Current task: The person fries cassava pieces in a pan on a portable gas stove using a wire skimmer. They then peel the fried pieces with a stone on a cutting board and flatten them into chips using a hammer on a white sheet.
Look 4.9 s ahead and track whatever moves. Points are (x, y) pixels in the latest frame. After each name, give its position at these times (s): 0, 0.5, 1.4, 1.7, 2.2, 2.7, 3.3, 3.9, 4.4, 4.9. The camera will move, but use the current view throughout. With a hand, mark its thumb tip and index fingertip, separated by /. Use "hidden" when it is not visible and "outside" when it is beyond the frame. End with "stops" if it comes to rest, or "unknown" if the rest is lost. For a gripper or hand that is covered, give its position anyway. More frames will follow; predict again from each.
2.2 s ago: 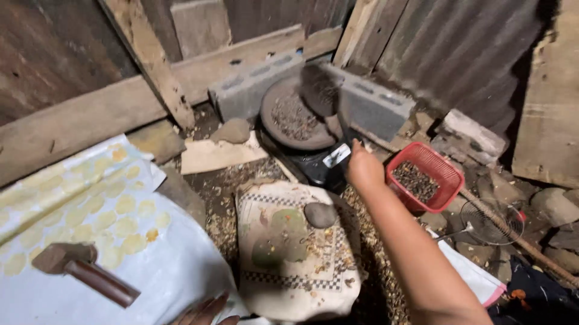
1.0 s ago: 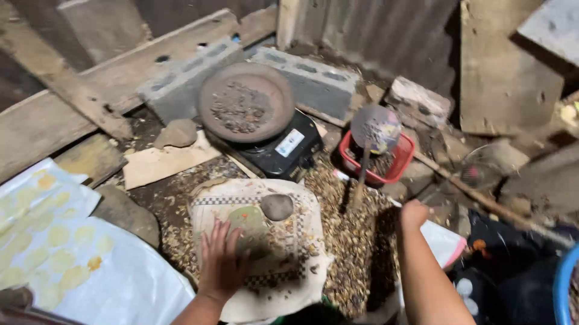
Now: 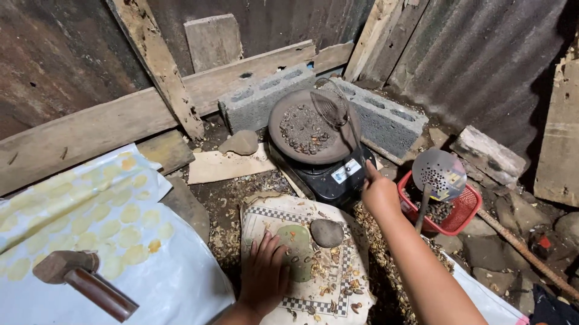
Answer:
wire skimmer: (338, 117) (325, 126) (328, 127) (330, 131) (313, 141) (329, 128) (324, 134) stops
round grey stone: (327, 233) (327, 233) (327, 233) (327, 233) (327, 233) (327, 233) (327, 233) (331, 251) (306, 260) (318, 259)
handful of roasted pieces: hidden hidden hidden hidden hidden (263, 210) hidden hidden hidden (253, 272)
left hand: (286, 268)/(285, 247) (288, 267)/(285, 247) (285, 268)/(284, 249) (285, 268)/(284, 249) (261, 197)/(260, 192) (274, 196)/(279, 201) (303, 260)/(302, 258) (304, 263)/(302, 257) (291, 258)/(292, 251) (292, 255)/(292, 253)
right hand: (370, 184)/(370, 165) (366, 201)/(361, 174) (370, 196)/(365, 184) (371, 197)/(361, 185) (376, 215)/(370, 199) (373, 196)/(370, 181) (330, 268)/(330, 259) (330, 263)/(336, 240) (308, 272)/(307, 248) (315, 266)/(319, 249)

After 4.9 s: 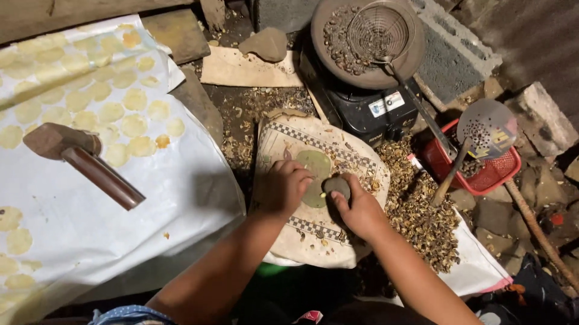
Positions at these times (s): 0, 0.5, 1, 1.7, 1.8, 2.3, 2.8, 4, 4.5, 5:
round grey stone: (337, 189) (332, 182) (325, 175) (330, 177) (331, 167) (306, 174) (313, 167) (293, 162) (295, 167) (344, 159)
left hand: (309, 180)/(308, 178) (299, 182)/(301, 177) (309, 186)/(307, 174) (308, 181)/(307, 175) (308, 180)/(307, 175) (295, 172)/(296, 166) (299, 170)/(296, 166) (280, 178)/(275, 157) (280, 178)/(282, 156) (293, 172)/(295, 170)
right hand: (333, 195)/(339, 179) (331, 190)/(340, 173) (326, 186)/(331, 163) (327, 186)/(334, 165) (329, 176)/(335, 156) (309, 187)/(307, 166) (315, 179)/(318, 157) (295, 174)/(296, 149) (295, 180)/(296, 160) (325, 187)/(326, 182)

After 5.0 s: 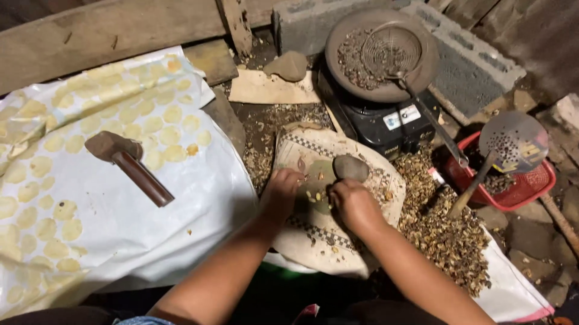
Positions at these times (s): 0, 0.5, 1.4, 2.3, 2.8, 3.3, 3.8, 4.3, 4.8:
hammer with brown handle: (127, 162) (127, 162) (127, 162) (93, 133) (3, 116) (71, 153) outside (89, 173) (74, 163)
handful of roasted pieces: (313, 195) (318, 195) (297, 190) (109, 194) (44, 195) stops
left hand: (302, 181)/(304, 179) (311, 198)/(316, 196) (316, 170)/(323, 172) (69, 176)/(70, 169) (102, 182)/(92, 169) (61, 187)/(54, 180) (99, 173)/(104, 177) (56, 189)/(44, 183) (41, 192)/(29, 191)
right hand: (333, 196)/(335, 192) (327, 215)/(325, 206) (335, 176)/(337, 154) (100, 138)/(122, 138) (33, 133)/(44, 127) (81, 164)/(107, 157) (14, 151)/(41, 180) (97, 186)/(118, 164) (84, 175)/(109, 164)

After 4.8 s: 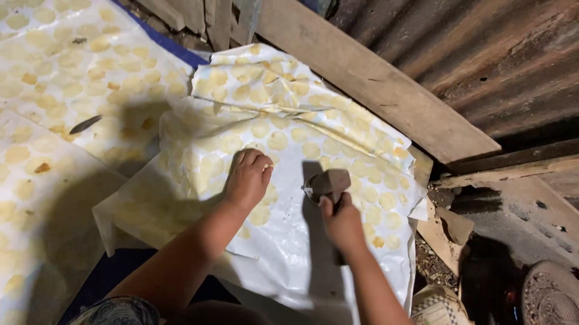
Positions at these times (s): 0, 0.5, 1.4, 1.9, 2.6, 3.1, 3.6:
hammer with brown handle: (330, 190) (362, 169) (385, 162) (331, 163) (306, 151) (361, 103) (316, 142)
left hand: (272, 170)/(270, 164) (302, 183)/(303, 175) (301, 178)/(304, 165) (264, 170)/(268, 162) (269, 158)/(272, 148) (283, 163)/(286, 153) (264, 172)/(264, 153)
right hand: (323, 200)/(336, 203) (355, 182)/(359, 193) (368, 178)/(365, 188) (322, 175)/(339, 177) (300, 165)/(316, 164) (346, 125)/(364, 134) (309, 153)/(327, 159)

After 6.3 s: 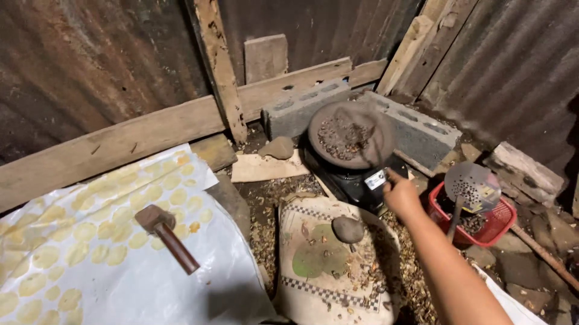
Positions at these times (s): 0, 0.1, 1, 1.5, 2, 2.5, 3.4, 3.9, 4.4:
wire skimmer: (360, 137) (355, 138) (354, 137) (358, 142) (354, 145) (349, 144) (353, 142) stops
round grey stone: (347, 229) (347, 229) (347, 229) (347, 229) (347, 229) (347, 229) (347, 229) (345, 226) (352, 247)
right hand: (384, 189)/(384, 173) (383, 195)/(382, 181) (388, 189)/(386, 180) (393, 197)/(387, 188) (393, 200)/(385, 191) (401, 215)/(396, 200) (312, 252)/(304, 240) (343, 238)/(344, 217) (351, 257)/(356, 238)

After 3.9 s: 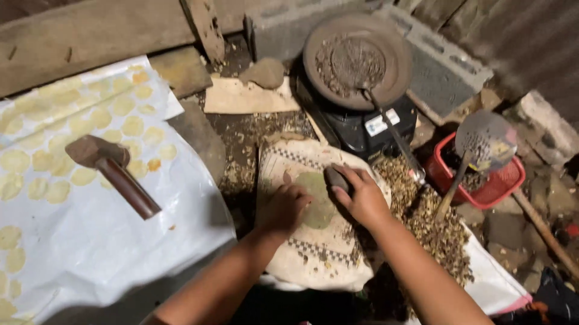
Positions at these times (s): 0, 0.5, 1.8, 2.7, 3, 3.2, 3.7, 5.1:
round grey stone: (337, 179) (341, 203) (327, 192) (323, 197) (329, 180) (328, 202) (329, 197) (323, 196)
left hand: (308, 206)/(310, 202) (325, 214)/(324, 208) (307, 205)/(306, 196) (303, 202)/(305, 200) (307, 201)/(307, 197) (314, 203)/(312, 197) (303, 203)/(308, 196) (310, 205)/(307, 196)
right hand: (333, 192)/(336, 168) (339, 214)/(347, 193) (324, 201)/(331, 183) (324, 206)/(328, 187) (331, 192)/(335, 171) (329, 212)/(330, 192) (329, 205)/(335, 189) (324, 206)/(328, 184)

